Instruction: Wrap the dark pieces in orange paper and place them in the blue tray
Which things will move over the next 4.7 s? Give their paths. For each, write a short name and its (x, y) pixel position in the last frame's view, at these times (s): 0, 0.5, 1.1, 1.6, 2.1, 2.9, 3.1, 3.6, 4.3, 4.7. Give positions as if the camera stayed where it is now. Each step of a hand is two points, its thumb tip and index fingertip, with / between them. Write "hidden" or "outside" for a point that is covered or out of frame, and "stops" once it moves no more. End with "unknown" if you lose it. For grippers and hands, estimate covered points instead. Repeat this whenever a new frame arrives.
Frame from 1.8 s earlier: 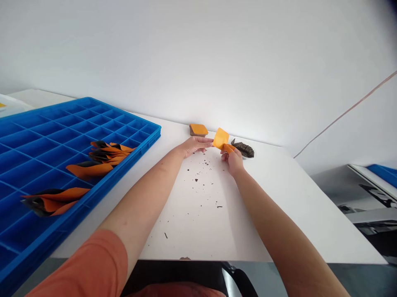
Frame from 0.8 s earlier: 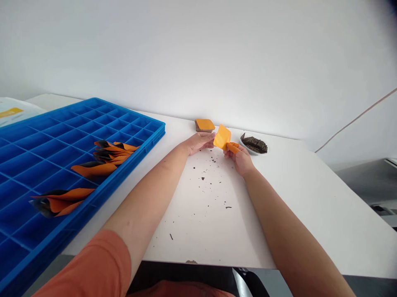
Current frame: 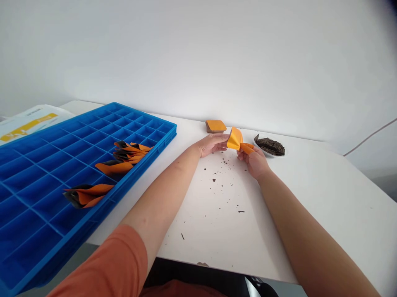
left hand: (232, 135)/(234, 139) (231, 134)/(233, 139) (230, 134)/(233, 139) (232, 135)/(233, 140) (231, 135)/(233, 139) (225, 137)/(226, 135) (228, 135)/(227, 134) (229, 138)/(227, 141) (233, 146)/(230, 149) (233, 147)/(230, 150)
right hand: (238, 144)/(239, 149) (237, 143)/(240, 149) (237, 143)/(238, 149) (238, 142)/(240, 147) (238, 143)/(240, 149) (239, 144)/(239, 147) (240, 144)/(239, 149) (237, 146)/(240, 145) (231, 149)/(234, 145) (234, 152)/(235, 152)

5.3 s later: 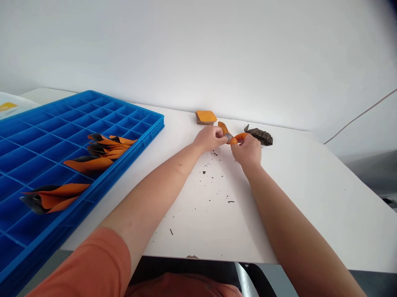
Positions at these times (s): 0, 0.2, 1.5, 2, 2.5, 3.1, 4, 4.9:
orange paper pouch: (225, 131) (226, 130) (226, 138) (228, 144) (224, 139) (224, 128) (229, 142) (223, 133)
left hand: (225, 139)/(217, 140) (228, 139)/(221, 141) (218, 141)/(229, 134) (225, 147)/(234, 136) (230, 153)/(233, 129) (226, 133)/(218, 117) (227, 147)/(239, 127) (221, 137)/(218, 136)
right hand: (231, 142)/(234, 142) (233, 139)/(236, 140) (228, 143)/(228, 143) (228, 147)/(228, 139) (227, 143)/(228, 131) (230, 137)/(235, 127) (228, 141)/(227, 137) (239, 129)/(232, 131)

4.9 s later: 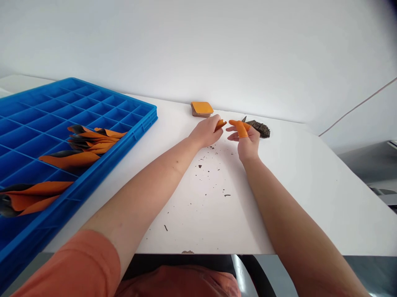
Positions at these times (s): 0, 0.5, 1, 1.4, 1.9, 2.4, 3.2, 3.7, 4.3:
orange paper pouch: (220, 125) (217, 125) (218, 127) (217, 128) (216, 128) (220, 129) (224, 130) stops
left hand: (218, 129)/(215, 128) (216, 134)/(214, 125) (213, 133)/(213, 130) (217, 135)/(213, 132) (221, 137)/(215, 133) (229, 137)/(228, 123) (222, 124)/(227, 124) (224, 126)/(229, 120) (221, 124)/(223, 125)
right hand: (236, 120)/(229, 123) (229, 123)/(225, 125) (229, 123)/(225, 125) (225, 127)/(221, 125) (220, 132)/(218, 125) (225, 129)/(225, 127) (232, 124)/(233, 120) stops

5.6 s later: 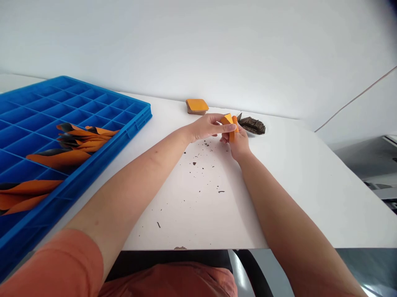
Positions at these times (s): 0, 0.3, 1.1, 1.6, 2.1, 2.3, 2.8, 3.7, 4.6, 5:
orange paper pouch: (227, 125) (221, 140) (224, 124) (223, 118) (215, 122) (214, 123) (218, 123) (219, 124) (214, 125) (212, 123)
left hand: (237, 129)/(232, 132) (236, 133)/(222, 136) (240, 120)/(231, 125) (228, 121)/(221, 125) (217, 124)/(209, 129) (221, 127)/(212, 132) (213, 126)/(213, 132) (220, 129)/(218, 127) (217, 129)/(205, 131) (213, 127)/(204, 127)
right hand: (227, 117)/(227, 131) (219, 126)/(223, 125) (218, 136)/(216, 122) (214, 138)/(225, 113) (207, 138)/(208, 123) (208, 137)/(209, 129) (215, 131)/(215, 116) (218, 129)/(215, 122) (211, 135)/(213, 126) (215, 132)/(218, 123)

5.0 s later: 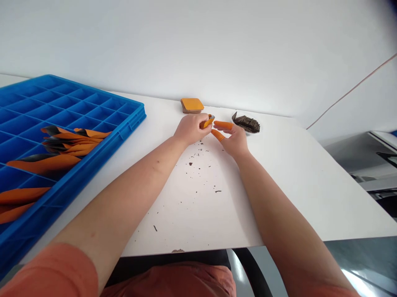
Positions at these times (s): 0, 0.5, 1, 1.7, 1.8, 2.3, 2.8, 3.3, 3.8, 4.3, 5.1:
orange paper pouch: (208, 123) (207, 125) (207, 131) (205, 133) (205, 133) (206, 133) (206, 129) (205, 129) (207, 131) (208, 132) (207, 128)
left hand: (209, 126)/(200, 127) (209, 128)/(201, 130) (208, 138)/(213, 123) (205, 141)/(204, 137) (205, 142)/(204, 137) (207, 142)/(206, 138) (211, 140)/(202, 132) (211, 140)/(200, 131) (210, 141)/(201, 131) (211, 143)/(202, 132) (210, 137)/(203, 130)
right hand: (211, 131)/(214, 122) (220, 129)/(211, 123) (214, 138)/(205, 134) (214, 143)/(203, 138) (214, 143)/(203, 138) (216, 139)/(205, 137) (228, 121)/(227, 120) (250, 130)/(251, 132) (246, 129)/(250, 129) (248, 127)/(248, 128) (245, 112)/(244, 113)

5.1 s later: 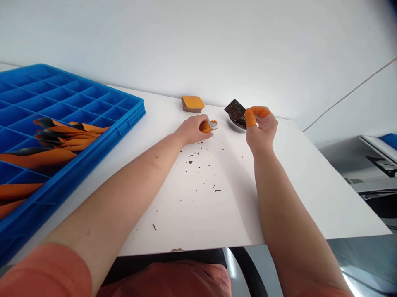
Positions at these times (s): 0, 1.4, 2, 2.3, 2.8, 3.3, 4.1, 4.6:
orange paper pouch: (208, 126) (200, 128) (199, 135) (198, 133) (197, 132) (198, 130) (205, 124) (205, 127)
flat dark square piece: (236, 113) (214, 124) (211, 129) (208, 128) (206, 128) (204, 126) hidden hidden
left hand: (211, 135)/(204, 129) (212, 137)/(205, 132) (210, 145)/(205, 135) (210, 143)/(207, 135) (208, 142)/(208, 134) (207, 141)/(208, 133) (217, 127)/(217, 130) (214, 111)/(217, 114)
right hand: (246, 112)/(246, 113) (225, 121)/(222, 123) (219, 124)/(215, 125) (216, 125)/(212, 127) (210, 127)/(208, 126) (208, 130)/(206, 128) (217, 125)/(213, 122) (215, 128)/(211, 119)

